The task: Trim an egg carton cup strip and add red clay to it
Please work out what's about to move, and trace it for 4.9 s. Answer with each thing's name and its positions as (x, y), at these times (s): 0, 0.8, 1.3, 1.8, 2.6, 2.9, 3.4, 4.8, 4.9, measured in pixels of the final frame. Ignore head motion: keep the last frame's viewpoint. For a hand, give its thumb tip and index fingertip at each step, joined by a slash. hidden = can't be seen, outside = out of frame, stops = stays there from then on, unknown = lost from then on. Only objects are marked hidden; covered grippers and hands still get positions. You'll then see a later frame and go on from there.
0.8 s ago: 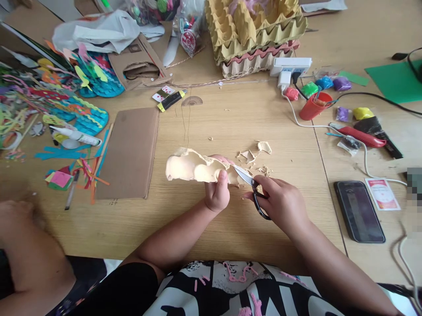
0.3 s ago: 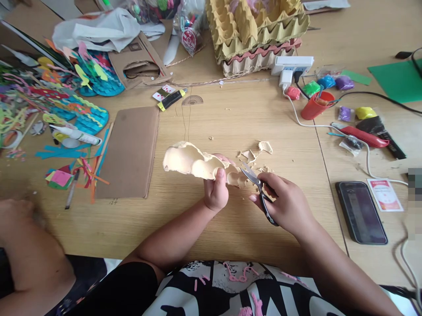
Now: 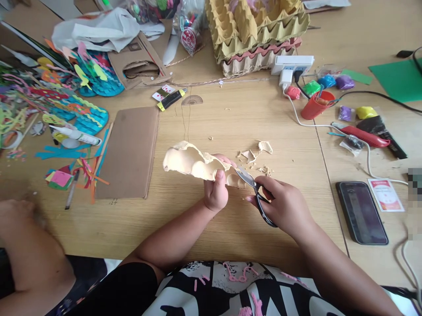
yellow egg carton cup strip: (204, 168) (204, 168) (205, 166) (223, 168) (248, 172) (248, 172) (240, 173) (253, 183) (254, 182)
black-handled scissors: (256, 190) (255, 194) (255, 192) (256, 192) (277, 177) (280, 176) (272, 177) (273, 180) (275, 180)
right hand: (247, 192)/(252, 185) (243, 197)/(247, 189) (245, 194)/(250, 188) (246, 192)/(252, 190) (254, 183)/(264, 172) (258, 181)/(266, 172) (253, 180)/(260, 171) (255, 187)/(254, 177) (257, 185)/(252, 177)

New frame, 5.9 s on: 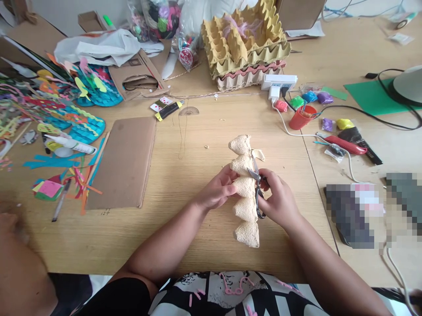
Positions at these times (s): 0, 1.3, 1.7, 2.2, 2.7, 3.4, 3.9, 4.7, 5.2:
yellow egg carton cup strip: (245, 189) (243, 186) (241, 188) (250, 189) (242, 196) (220, 197) (197, 215) (200, 203) (199, 204)
black-handled scissors: (258, 183) (259, 184) (262, 184) (274, 180) (262, 187) (266, 194) (276, 220) (266, 215) (263, 214)
left hand: (239, 185)/(248, 166) (231, 183)/(243, 164) (231, 182)/(242, 169) (251, 200)/(248, 177) (245, 187)/(241, 164) (225, 168)/(239, 158) (225, 202)/(241, 192) (228, 193)/(235, 186) (230, 195)/(238, 198)
right hand: (254, 191)/(253, 176) (255, 183)/(257, 179) (256, 182)/(258, 180) (254, 187)/(260, 174) (244, 189)/(244, 179) (253, 197)/(255, 199) (258, 228)/(267, 228) (248, 222)/(264, 221) (247, 222)/(266, 219)

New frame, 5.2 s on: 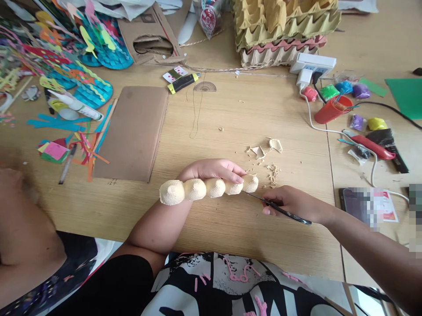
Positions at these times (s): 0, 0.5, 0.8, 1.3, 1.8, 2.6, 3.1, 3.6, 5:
yellow egg carton cup strip: (211, 188) (210, 189) (210, 188) (215, 184) (237, 175) stops
black-handled scissors: (276, 207) (274, 207) (273, 206) (275, 204) (269, 178) (263, 187) (262, 186) (263, 185) (264, 182)
left hand: (246, 183)/(251, 187) (244, 186)/(252, 188) (244, 185)/(251, 190) (245, 166)/(249, 168) (238, 143)/(244, 137) (245, 160)/(247, 147) (250, 166)/(245, 147) (253, 166)/(244, 149) (250, 159)/(242, 147)
right hand: (258, 212)/(277, 212) (259, 212)/(272, 214) (259, 211)/(275, 213) (262, 209)/(279, 210) (249, 178)/(258, 169) (249, 185)/(259, 192) (247, 182)/(259, 191) (248, 183)/(259, 190) (250, 175)/(259, 187)

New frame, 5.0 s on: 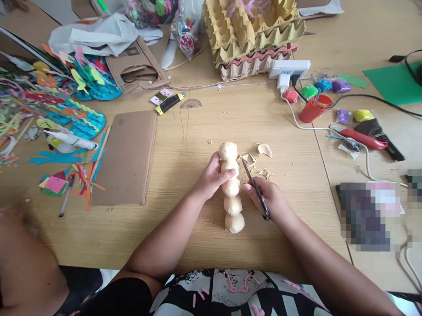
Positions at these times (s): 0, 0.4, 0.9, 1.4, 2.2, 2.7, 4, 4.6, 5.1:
yellow egg carton cup strip: (231, 187) (234, 191) (239, 200) (237, 209) (223, 159) (220, 157) (225, 163) stops
black-handled scissors: (256, 189) (267, 183) (272, 180) (284, 176) (284, 182) (262, 178) (263, 183) stops
left hand: (236, 169)/(230, 157) (238, 178)/(236, 157) (247, 193)/(248, 166) (252, 201)/(255, 175) (228, 163)/(240, 160) (210, 151)/(225, 154) (214, 153)/(232, 158) (215, 153)/(235, 157) (216, 154)/(236, 157)
right hand: (241, 184)/(252, 194) (253, 181)/(252, 183) (251, 181)/(257, 173) (263, 177)/(269, 165) (256, 183)/(267, 172) (251, 185)/(256, 169) (251, 187)/(258, 170) (249, 191)/(258, 171) (250, 187)/(258, 172)

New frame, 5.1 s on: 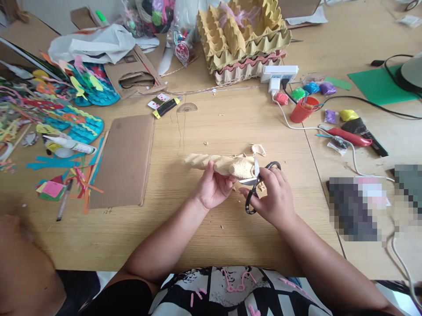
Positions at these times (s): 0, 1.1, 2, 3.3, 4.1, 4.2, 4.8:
yellow egg carton cup strip: (222, 164) (218, 162) (217, 165) (210, 168) (214, 164) (217, 164) (218, 165)
left hand: (212, 154)/(231, 156) (209, 152)/(226, 153) (220, 158)/(228, 151) (221, 169)/(223, 149) (226, 168)/(227, 159) stops
right hand: (244, 185)/(251, 170) (249, 178)/(251, 168) (246, 180)/(255, 168) (248, 176)/(257, 176) (251, 177)/(259, 168) stops

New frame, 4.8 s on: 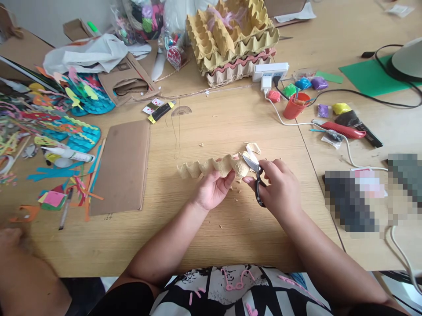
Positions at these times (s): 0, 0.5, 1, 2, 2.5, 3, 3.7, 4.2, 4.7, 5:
yellow egg carton cup strip: (213, 166) (210, 165) (209, 163) (200, 160) (201, 160) (203, 160) (211, 158) (224, 147) (209, 132) (209, 131)
black-handled scissors: (258, 175) (258, 175) (260, 172) (256, 176) (256, 177) (269, 172) (268, 169) (266, 171) (253, 185) (246, 197)
left hand: (221, 169)/(223, 159) (220, 169)/(220, 160) (213, 165)/(217, 157) (212, 166)/(214, 158) (210, 166)/(215, 159) (212, 165)/(216, 158) (218, 163)/(224, 160) (224, 165)/(224, 156) (210, 155)/(206, 149) (211, 158)/(206, 150)
right hand: (246, 173)/(254, 167) (245, 174)/(254, 171) (245, 173)/(255, 173) (243, 178)/(252, 169) (244, 178)/(252, 171) (251, 174)/(255, 162) (249, 171)/(255, 166) (245, 176)/(253, 168) (236, 186)/(245, 191) (228, 193)/(244, 200)

